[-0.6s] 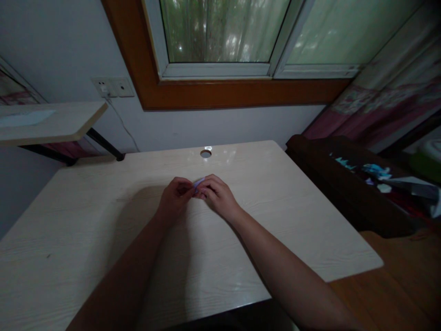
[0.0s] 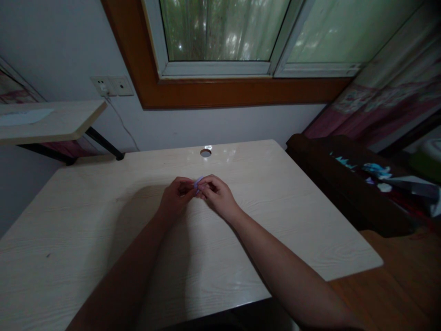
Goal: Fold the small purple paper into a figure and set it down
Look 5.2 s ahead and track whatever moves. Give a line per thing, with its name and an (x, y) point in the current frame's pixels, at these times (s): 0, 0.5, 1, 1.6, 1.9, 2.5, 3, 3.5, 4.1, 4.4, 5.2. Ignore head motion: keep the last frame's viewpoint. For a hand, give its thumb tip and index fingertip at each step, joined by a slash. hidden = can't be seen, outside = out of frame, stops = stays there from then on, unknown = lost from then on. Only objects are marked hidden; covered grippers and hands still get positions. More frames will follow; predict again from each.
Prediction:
right hand: (200, 187)/(199, 186) (200, 187)/(199, 183) (201, 186)/(207, 171) (201, 187)/(204, 173) stops

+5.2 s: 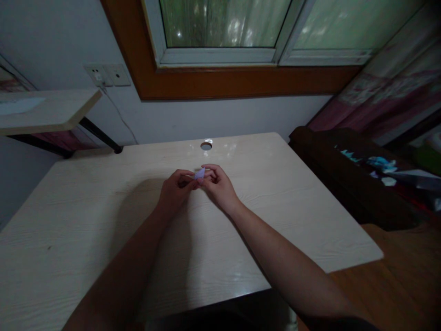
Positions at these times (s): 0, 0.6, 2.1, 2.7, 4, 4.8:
left hand: (199, 183)/(193, 176) (199, 184)/(194, 176) (201, 185)/(198, 189) stops

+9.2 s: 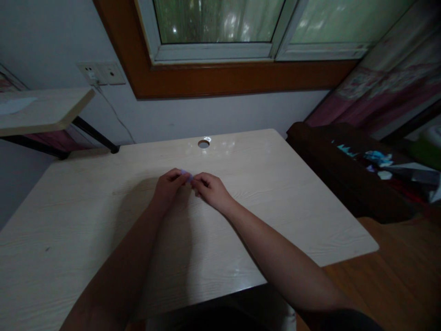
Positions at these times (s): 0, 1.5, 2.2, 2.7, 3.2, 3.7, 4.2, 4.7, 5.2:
left hand: (189, 176)/(186, 183) (188, 178)/(189, 169) (193, 183)/(193, 175) (192, 179)/(192, 175) (192, 179)/(192, 177) (193, 180)/(190, 179) (191, 178)/(187, 175) stops
right hand: (192, 182)/(192, 186) (200, 175)/(200, 179) (202, 175)/(203, 180) (196, 180)/(196, 178) (197, 180)/(195, 178) (197, 179)/(195, 179) (196, 180)/(195, 180) (197, 179)/(195, 174) (199, 178)/(199, 173)

